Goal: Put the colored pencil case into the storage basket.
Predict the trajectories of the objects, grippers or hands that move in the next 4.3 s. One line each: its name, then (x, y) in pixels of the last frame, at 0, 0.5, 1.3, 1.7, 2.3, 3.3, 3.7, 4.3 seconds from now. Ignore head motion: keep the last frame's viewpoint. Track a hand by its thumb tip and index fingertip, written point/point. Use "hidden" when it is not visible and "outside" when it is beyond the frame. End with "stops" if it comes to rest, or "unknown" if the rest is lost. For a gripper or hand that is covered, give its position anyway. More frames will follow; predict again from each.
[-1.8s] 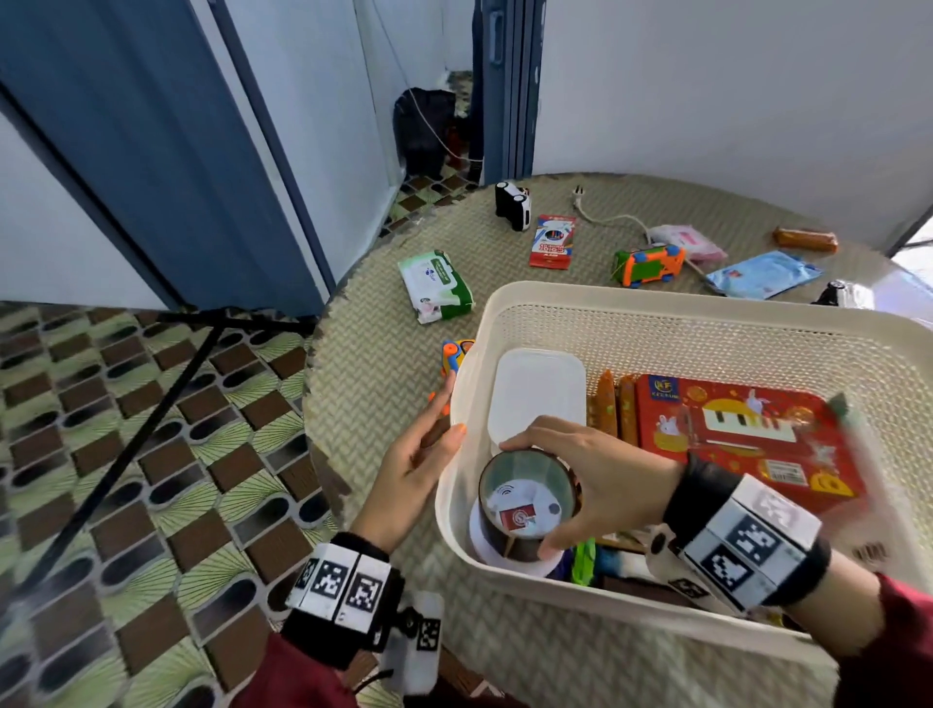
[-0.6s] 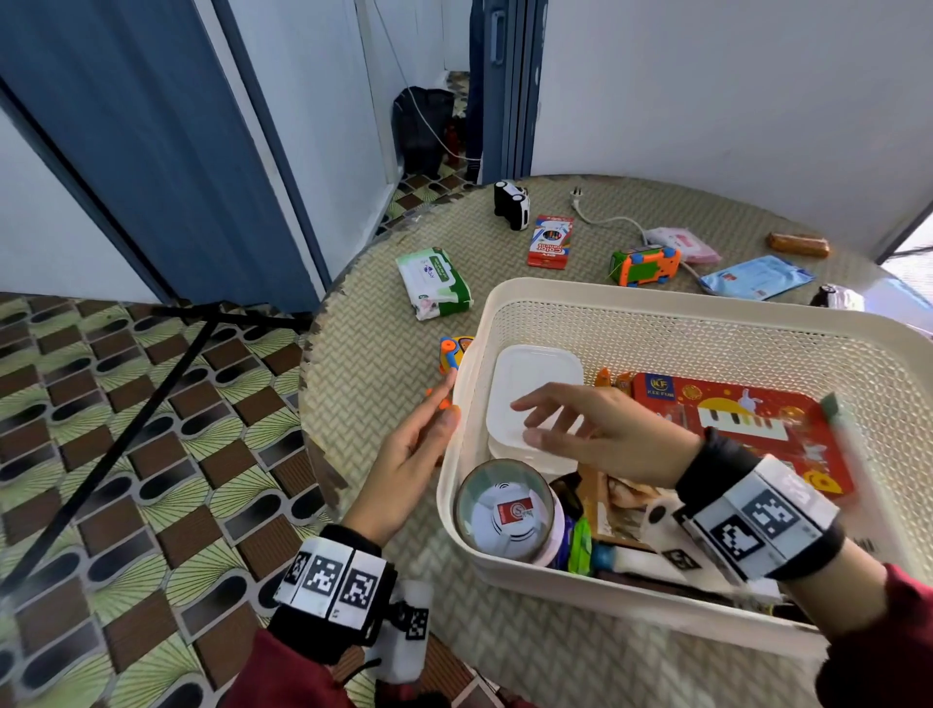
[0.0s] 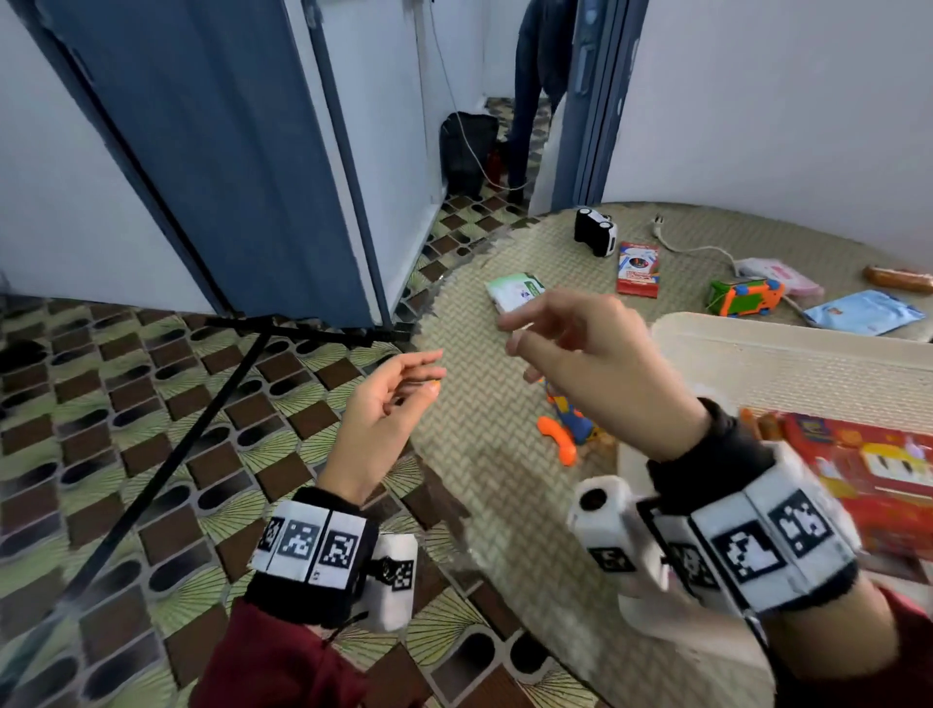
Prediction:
red colored pencil box: (637, 269) (637, 269) (637, 269) (637, 269) (637, 269) (634, 262) (625, 274) (606, 265)
left hand: (437, 385)/(447, 355) (296, 404)/(307, 387) (364, 311)/(374, 304) (426, 278)/(435, 270) (504, 250)/(517, 248) (540, 275)/(565, 272) (539, 286)/(565, 271) (541, 286)/(565, 274)
right hand: (521, 335)/(505, 331) (417, 431)/(411, 425) (438, 363)/(437, 361) (467, 326)/(466, 325) (514, 264)/(511, 260) (633, 267)/(655, 272) (608, 279)/(646, 284) (603, 264)/(621, 269)

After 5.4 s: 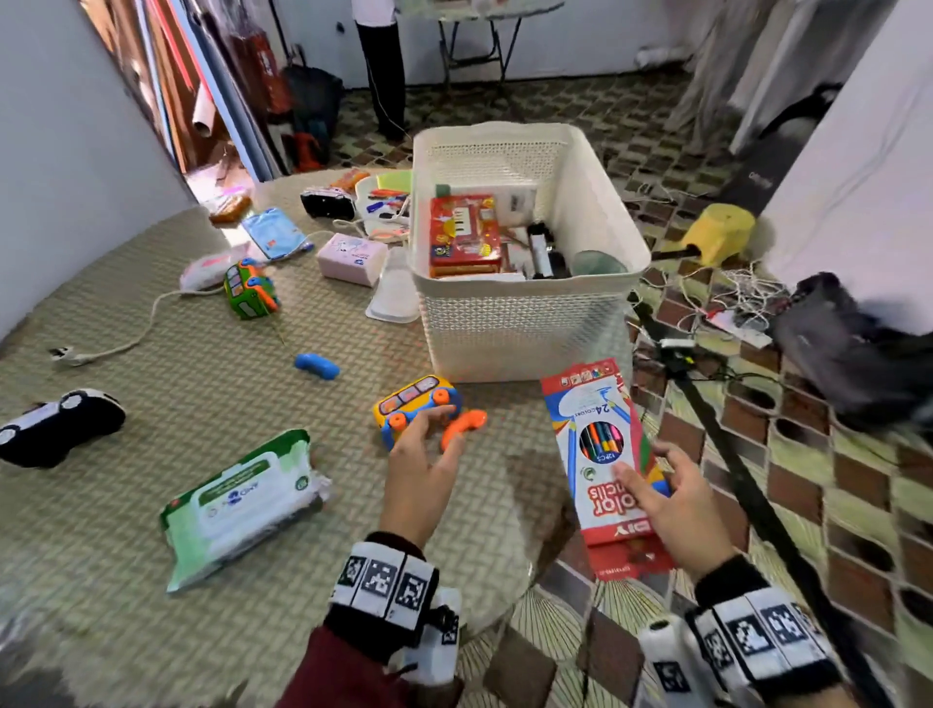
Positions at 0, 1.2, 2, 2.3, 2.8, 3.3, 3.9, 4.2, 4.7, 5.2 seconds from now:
red colored pencil box: (605, 466) (790, 318) (724, 211) (673, 178) (605, 111) (557, 80) (534, 200) (539, 236) (540, 232) (538, 252)
left hand: (457, 433)/(457, 414) (672, 240)/(672, 218) (636, 192)/(617, 183) (612, 160)/(601, 168) (612, 138)/(602, 158) (579, 168)/(577, 170) (603, 221)/(627, 238) (613, 209)/(648, 232) (610, 231)/(651, 234) (617, 207)/(651, 231)
right hand: (612, 466)/(627, 448) (810, 312)/(823, 306) (749, 195)/(741, 189) (690, 159)/(689, 150) (625, 93)/(619, 85) (550, 73)/(543, 59) (514, 201)/(498, 211) (515, 240)/(514, 244) (517, 245)/(521, 265) (521, 256)/(520, 284)

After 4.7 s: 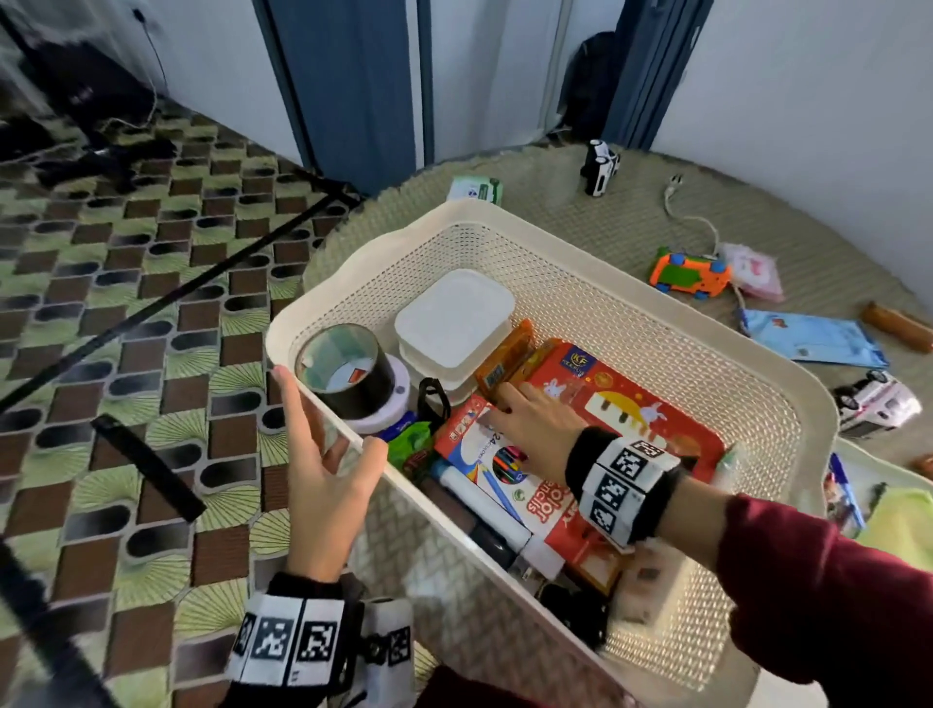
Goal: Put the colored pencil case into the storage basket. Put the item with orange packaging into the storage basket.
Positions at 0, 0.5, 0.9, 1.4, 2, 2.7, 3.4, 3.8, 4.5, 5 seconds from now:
red colored pencil box: (522, 486) (514, 496) (532, 506) (548, 520) (554, 519) (554, 519) hidden hidden hidden hidden
orange snack packet: (924, 467) (924, 467) (924, 467) (924, 467) (924, 467) (924, 467) (924, 467) (924, 467) outside outside
left hand: (375, 435)/(284, 364) (377, 440)/(285, 362) (377, 442)/(285, 363) (376, 443)/(284, 364) (406, 400)/(388, 349) outside outside outside outside outside
right hand: (525, 439)/(486, 409) (526, 471)/(486, 435) (518, 472)/(457, 429) (534, 516)/(468, 443) (482, 417)/(472, 399) outside outside outside outside outside

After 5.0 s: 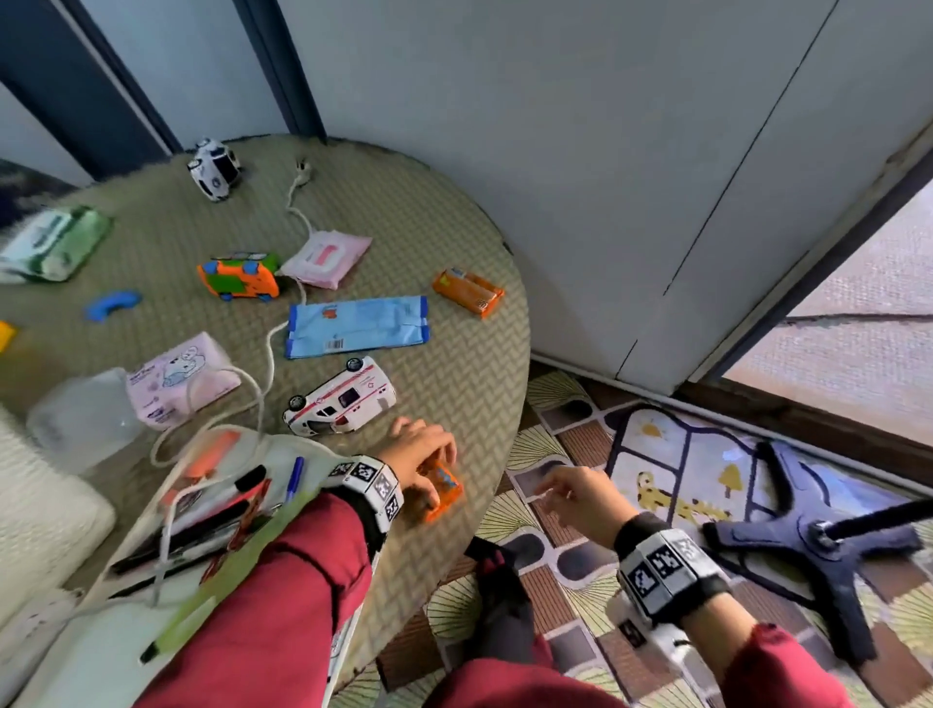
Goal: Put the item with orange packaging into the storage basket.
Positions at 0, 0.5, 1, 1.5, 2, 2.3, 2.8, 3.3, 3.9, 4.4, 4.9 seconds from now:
orange snack packet: (437, 485) (437, 427) (413, 341) (402, 333) (383, 356) (367, 384) (325, 478) (271, 691) outside outside outside
orange snack packet: (469, 292) (469, 292) (467, 290) (463, 305) (453, 329) (444, 345) (427, 427) (415, 587) outside outside outside
left hand: (443, 504)/(450, 461) (450, 424)/(446, 401) (401, 296)/(395, 296) (382, 286)/(378, 293) (371, 319)/(356, 321) (351, 346)/(335, 347) (299, 452)/(292, 448) (225, 690)/(220, 671) outside outside outside
right hand: (550, 495)/(534, 494) (514, 396)/(497, 400) (482, 295)/(479, 286) (453, 302)/(464, 274) (443, 323)/(449, 298) (428, 340)/(439, 312) (410, 437)/(418, 400) (387, 625)/(405, 576) outside outside outside

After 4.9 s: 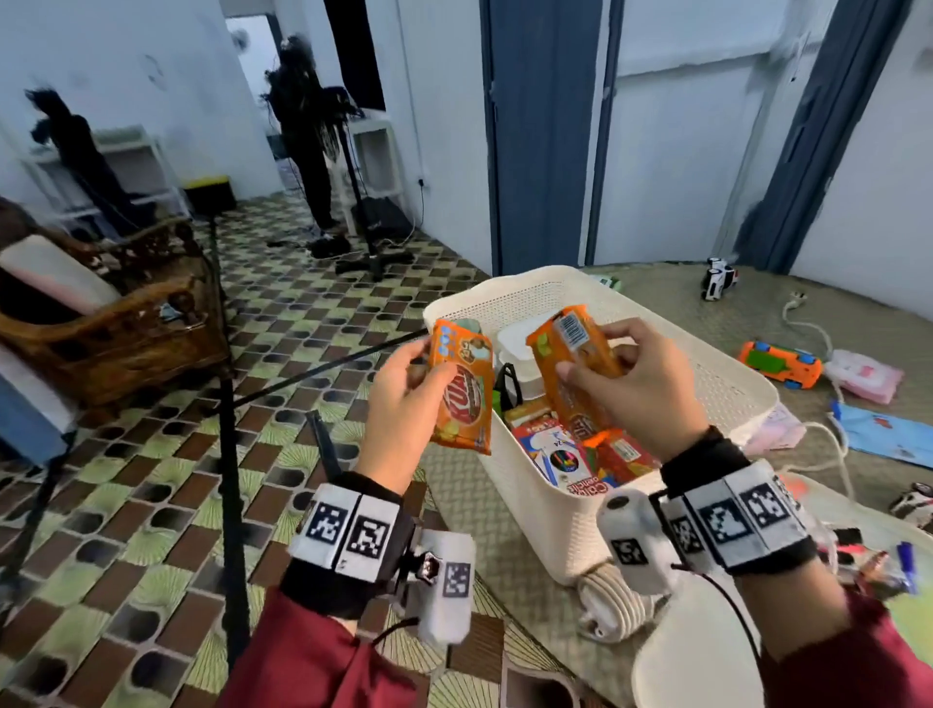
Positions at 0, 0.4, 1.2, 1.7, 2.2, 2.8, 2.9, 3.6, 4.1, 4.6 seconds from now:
orange snack packet: (461, 387) (465, 306) (556, 321) (561, 329) (556, 329) (566, 351) (570, 359) (568, 377) stops
orange snack packet: (580, 372) (591, 292) (647, 379) (633, 408) (655, 428) (655, 428) (655, 428) (655, 428) (631, 413) (603, 395)
left hand: (451, 362)/(445, 342) (455, 277)/(449, 255) (565, 303)/(573, 288) (568, 311)/(573, 293) (561, 308)/(569, 293) (573, 332)/(584, 317) (578, 341)/(588, 326) (562, 365)/(584, 349) (572, 373)/(592, 360) (568, 374)/(591, 360)
right hand: (557, 368)/(590, 338) (569, 278)/(600, 256) (620, 343)/(644, 326) (597, 364)/(620, 358) (539, 364)/(582, 355) (551, 373)/(591, 357) (552, 374)/(592, 357) (550, 374)/(593, 358) (590, 389)/(629, 371) (599, 349)/(612, 346)

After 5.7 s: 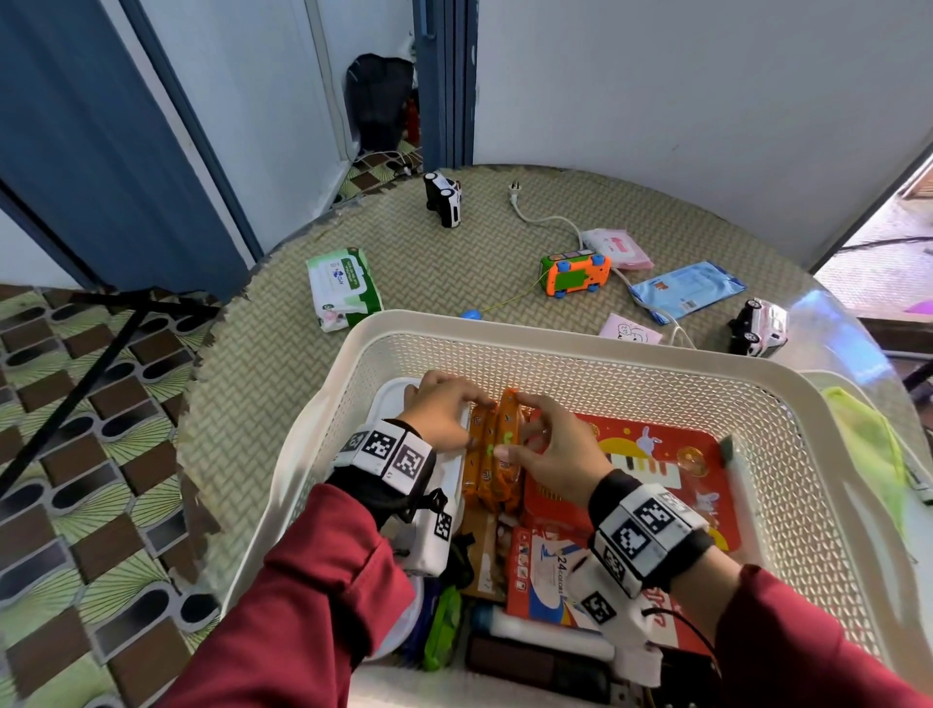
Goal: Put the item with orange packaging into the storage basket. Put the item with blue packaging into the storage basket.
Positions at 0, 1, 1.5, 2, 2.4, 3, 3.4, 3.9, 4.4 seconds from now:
orange snack packet: (507, 450) (508, 452) (508, 452) (510, 454) (509, 447) (507, 427) (511, 444) (517, 466) (517, 466)
left hand: (479, 439)/(491, 397) (461, 444)/(457, 393) (461, 444)/(457, 394) (463, 442)/(459, 393) (464, 445)/(460, 394) (463, 444)/(459, 393) (462, 438)/(456, 393) (560, 355)/(556, 352) outside
right hand: (493, 448)/(515, 391) (495, 460)/(513, 407) (491, 464)/(513, 406) (493, 480)/(511, 407) (477, 503)/(507, 412) (469, 493)/(485, 412) (470, 484)/(482, 415) (633, 388)/(622, 374) outside

